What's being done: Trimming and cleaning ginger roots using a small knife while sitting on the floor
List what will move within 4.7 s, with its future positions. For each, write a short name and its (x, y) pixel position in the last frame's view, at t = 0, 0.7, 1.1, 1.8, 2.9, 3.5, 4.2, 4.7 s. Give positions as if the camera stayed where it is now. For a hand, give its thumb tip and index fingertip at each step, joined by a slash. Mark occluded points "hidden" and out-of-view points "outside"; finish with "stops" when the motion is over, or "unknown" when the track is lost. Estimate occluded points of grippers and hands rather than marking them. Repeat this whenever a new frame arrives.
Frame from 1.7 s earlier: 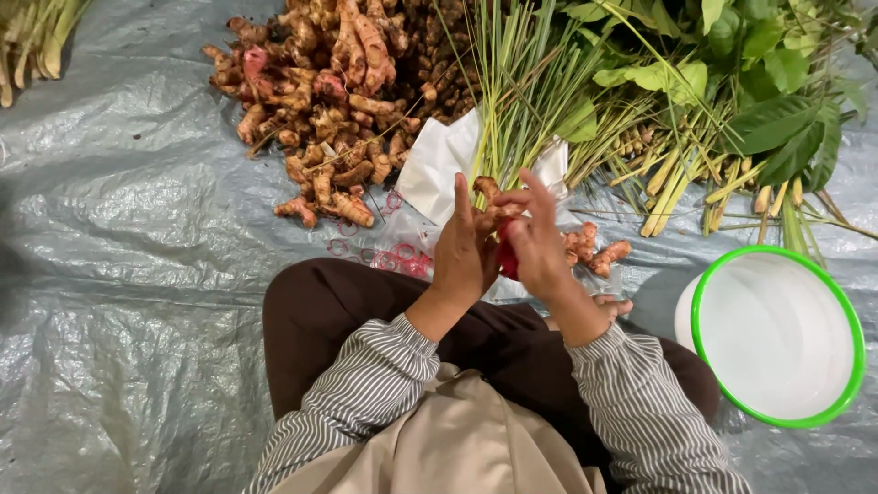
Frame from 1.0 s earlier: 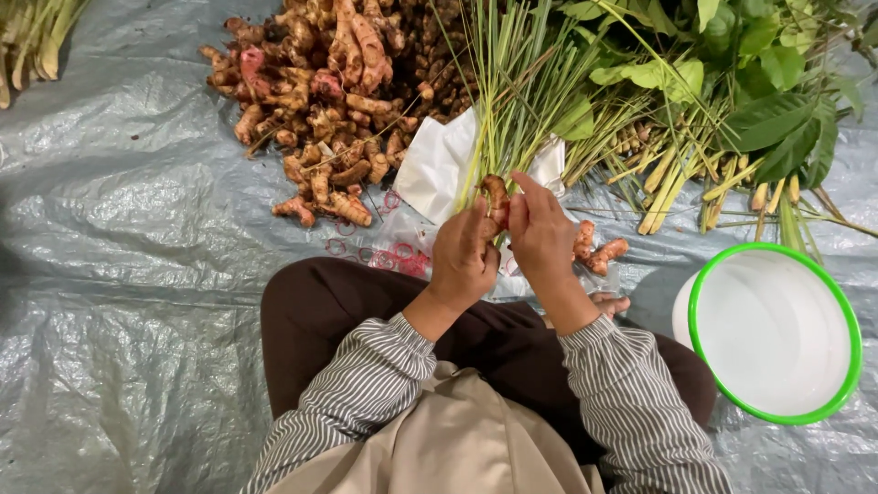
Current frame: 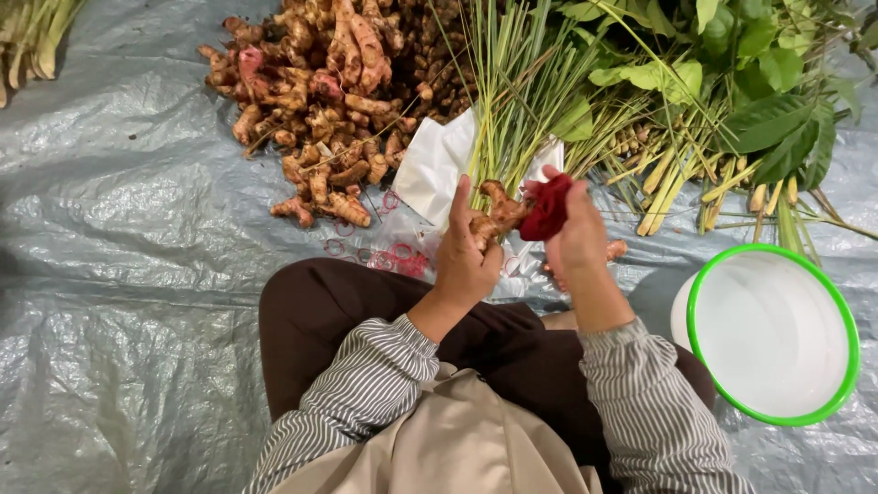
curved knobby ginger root: (497, 217) (503, 224) (501, 214) (476, 218) (488, 231) (500, 237) (511, 244) (484, 247)
red cloth: (546, 209) (544, 227) (525, 235) (495, 236) (521, 229) (546, 232) (538, 246) (505, 229)
left hand: (491, 245)/(460, 182) (494, 249)/(477, 199) (504, 240)/(503, 197) (473, 223)/(482, 222) (491, 239)/(495, 224) (509, 260)/(495, 222) (517, 261)/(512, 232) (476, 215)/(477, 226)
right hand: (592, 187)/(552, 171) (549, 184)/(541, 212) (541, 190)/(518, 179) (490, 221)/(495, 179) (504, 220)/(516, 170) (582, 187)/(554, 157) (535, 201)/(542, 172) (492, 222)/(513, 174)

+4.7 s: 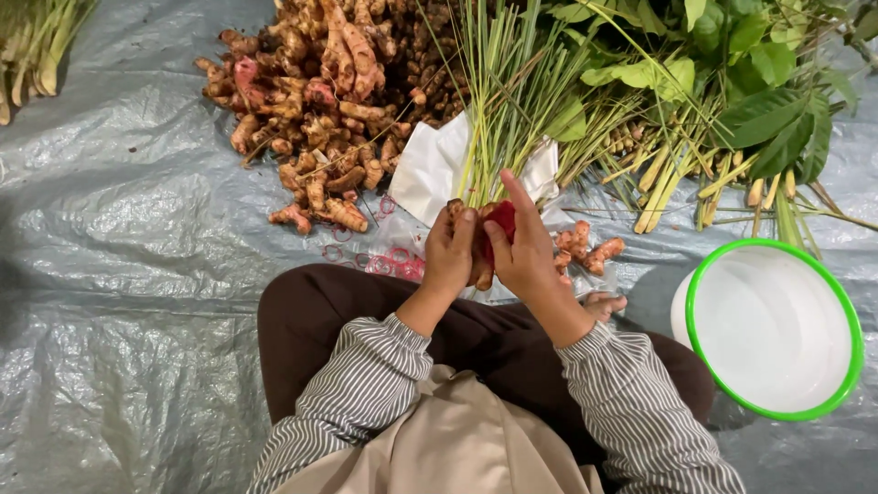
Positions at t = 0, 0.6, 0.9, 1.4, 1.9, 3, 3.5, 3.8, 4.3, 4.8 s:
curved knobby ginger root: (479, 247) (472, 246) (467, 260) (471, 261) (473, 270) (481, 269) (452, 219) (457, 222) (465, 222) (468, 221)
red cloth: (498, 228) (519, 232) (501, 233) (499, 228) (497, 224) (526, 227) (474, 252) (481, 250) (492, 254) (510, 213)
left hand: (469, 215)/(471, 226) (464, 205)/(480, 221) (478, 210)/(491, 235) (477, 217)/(485, 241) (474, 221)/(486, 241) (497, 223)/(501, 255) (434, 200)/(427, 190) (428, 209)/(424, 198) (441, 206)/(427, 176) (484, 221)/(477, 201)
right hand: (485, 221)/(505, 173) (520, 210)/(513, 162) (480, 242)/(488, 178) (488, 234)/(495, 189) (479, 227)/(495, 195) (531, 194)/(533, 167) (459, 236)/(479, 184) (479, 228)/(487, 199) (479, 224)/(482, 188) (490, 207)/(517, 172)

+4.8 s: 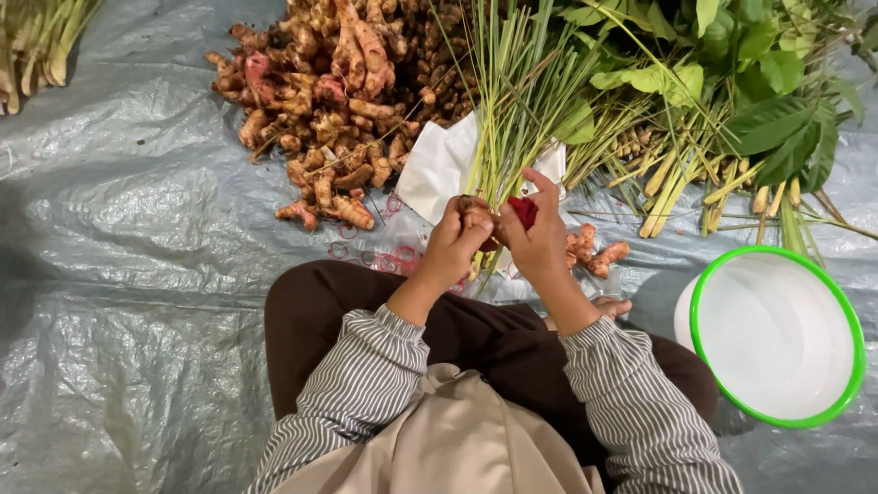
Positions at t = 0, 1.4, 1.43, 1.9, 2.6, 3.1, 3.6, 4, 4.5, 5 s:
curved knobby ginger root: (476, 222) (513, 246) (516, 249) (503, 239) (495, 229) (493, 230) (509, 238) (516, 233) (488, 246) (492, 247)
red cloth: (519, 215) (537, 230) (543, 233) (540, 232) (530, 235) (530, 224) (541, 246) (543, 243) (500, 229) (514, 222)
left hand: (492, 223)/(485, 203) (521, 254)/(515, 254) (522, 256)/(516, 255) (497, 243)/(489, 241) (466, 207)/(464, 221) (479, 210)/(476, 221) (482, 221)/(480, 219) (522, 249)/(519, 215) (478, 211)/(492, 221) (488, 214)/(500, 221)
right hand: (499, 209)/(526, 175) (516, 217)/(537, 180) (521, 215)/(540, 181) (525, 219)/(512, 171) (537, 192)/(523, 175) (521, 199)/(541, 158) (529, 197)/(523, 188) (547, 198)/(538, 193) (483, 235)/(502, 175) (499, 219)/(522, 176)

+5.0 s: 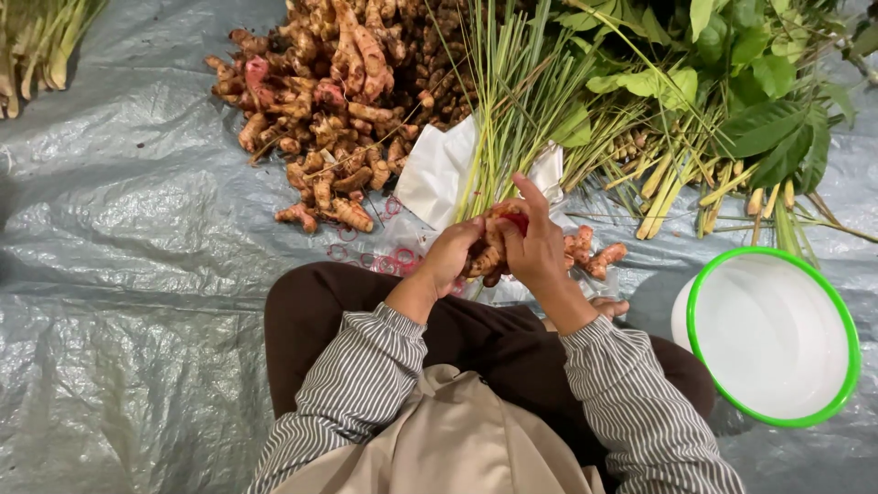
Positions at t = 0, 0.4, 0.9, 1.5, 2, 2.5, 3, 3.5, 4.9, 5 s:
curved knobby ginger root: (491, 247) (497, 234) (495, 217) (509, 240) (506, 241) (490, 237) (488, 238) (474, 212) (582, 232) (577, 233)
red cloth: (513, 222) (523, 235) (515, 221) (528, 242) (536, 223) (526, 248) (528, 262) (547, 230) (614, 256) (605, 256)
left hand: (487, 214)/(499, 222) (491, 221)/(500, 206) (491, 222)/(495, 198) (504, 235)/(494, 198) (500, 232)/(495, 194) (475, 215)/(494, 212) (482, 218)/(500, 244) (460, 197)/(433, 175) (480, 223)/(479, 200) (492, 237)/(494, 219)
right hand: (498, 219)/(521, 177) (544, 196)/(546, 153) (499, 211)/(526, 172) (541, 194)/(551, 177) (530, 193)/(553, 166) (550, 189)/(549, 169) (526, 209)/(514, 193) (580, 185)/(562, 174) (594, 235)/(608, 243) (582, 234)/(604, 242)

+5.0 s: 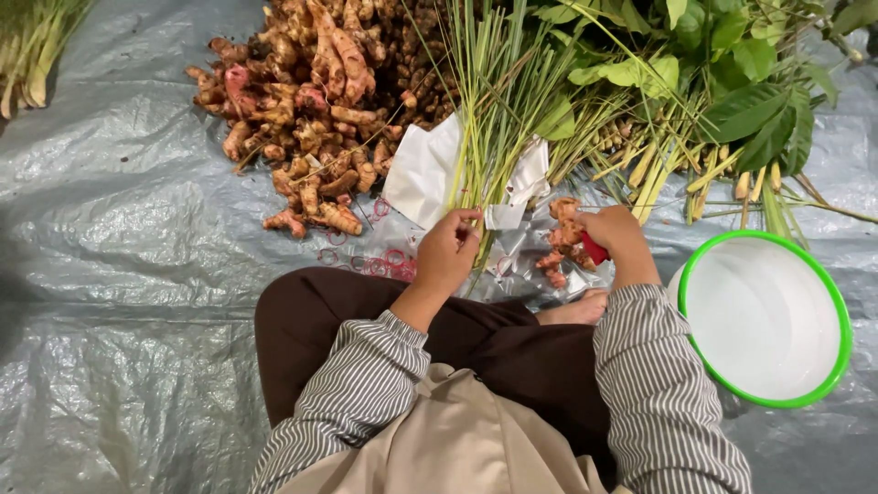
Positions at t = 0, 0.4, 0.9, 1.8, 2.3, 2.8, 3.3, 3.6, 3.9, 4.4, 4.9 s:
curved knobby ginger root: (565, 226) (546, 236) (536, 241) hidden hidden (546, 228) stops
red cloth: (594, 248) (561, 262) (555, 248) hidden hidden (498, 213) (497, 237) (501, 250) (506, 253) (466, 248) (472, 264)
left hand: (479, 235)/(481, 216) (489, 255)/(491, 244) (490, 292)/(488, 289) (489, 274)/(491, 259) (486, 260)/(484, 244) (468, 238)/(465, 230) (465, 202)/(460, 203) (465, 205)/(462, 214) (469, 221)/(464, 230) (389, 177)/(382, 179) (367, 165)/(362, 166)
right hand: (570, 228)/(593, 235) (530, 236)/(566, 238) (535, 218)/(540, 213) (524, 205)/(526, 174) (507, 212)/(501, 193) (486, 214)/(491, 215) (476, 210)/(478, 209) (473, 235)/(476, 229) (477, 235)/(478, 231) (453, 260)/(457, 248) (468, 281)/(445, 245)

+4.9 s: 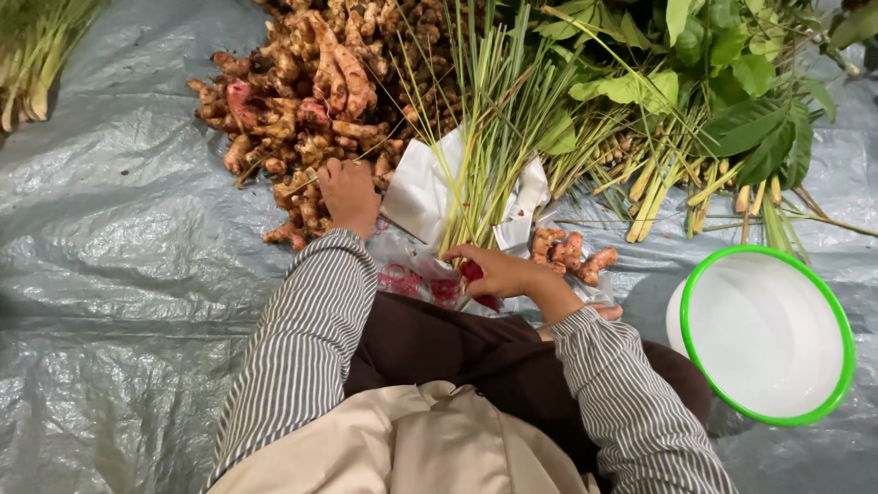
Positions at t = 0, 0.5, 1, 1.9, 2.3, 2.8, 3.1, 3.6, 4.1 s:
red cloth: (475, 281) (492, 268) (546, 186) (548, 203) (556, 203) (527, 215) (544, 210) (553, 206) (515, 216)
long branched ginger root: hidden hidden (452, 180) (505, 254) (484, 229) (486, 243) (496, 255) (491, 231) (474, 222)
left hand: (368, 181)/(363, 181) (330, 135)/(309, 126) (443, 194)/(445, 186) (518, 267)/(509, 215) (491, 250)/(486, 211) (501, 251)/(488, 203) (508, 261)/(504, 218) (495, 250)/(485, 206) (489, 240)/(479, 205)
right hand: (470, 299)/(447, 261) (481, 266)/(467, 233) (577, 179)/(544, 153) (556, 184)/(540, 189) (595, 177)/(541, 178) (522, 198)/(551, 165) (539, 191)/(540, 191) (587, 175)/(524, 170) (508, 202)/(534, 162)

